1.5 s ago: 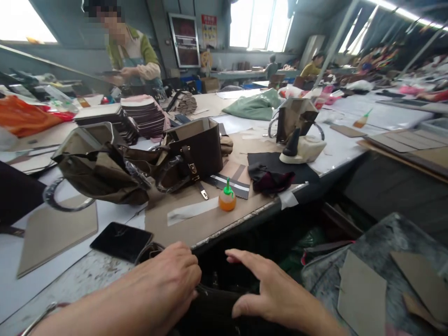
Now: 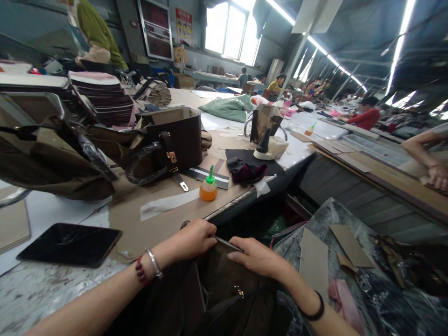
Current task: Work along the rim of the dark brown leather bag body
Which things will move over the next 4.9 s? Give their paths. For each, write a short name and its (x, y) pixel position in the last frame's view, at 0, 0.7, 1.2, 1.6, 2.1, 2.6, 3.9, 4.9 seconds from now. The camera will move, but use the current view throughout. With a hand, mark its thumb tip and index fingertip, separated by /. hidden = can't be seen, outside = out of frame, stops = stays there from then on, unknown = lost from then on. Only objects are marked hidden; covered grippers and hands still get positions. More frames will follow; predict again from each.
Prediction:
dark brown leather bag body: (218, 291) (217, 293) (218, 289) (220, 238) (213, 288) (214, 290) (233, 263) (256, 216)
left hand: (214, 241)/(208, 245) (213, 239)/(209, 245) (212, 238)/(211, 244) (212, 243)/(212, 245) (210, 245)/(208, 248) (204, 242)/(205, 247) unknown
right hand: (230, 257)/(230, 256) (222, 249)/(225, 254) (223, 239)/(222, 246) (226, 229)/(227, 231) (218, 251)/(223, 252) (217, 252)/(222, 254) (243, 231)/(244, 243) (280, 230)/(279, 237)

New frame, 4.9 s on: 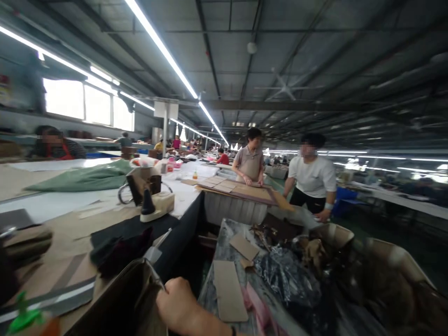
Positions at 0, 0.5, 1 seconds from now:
dark brown leather bag body: (126, 308) outside outside

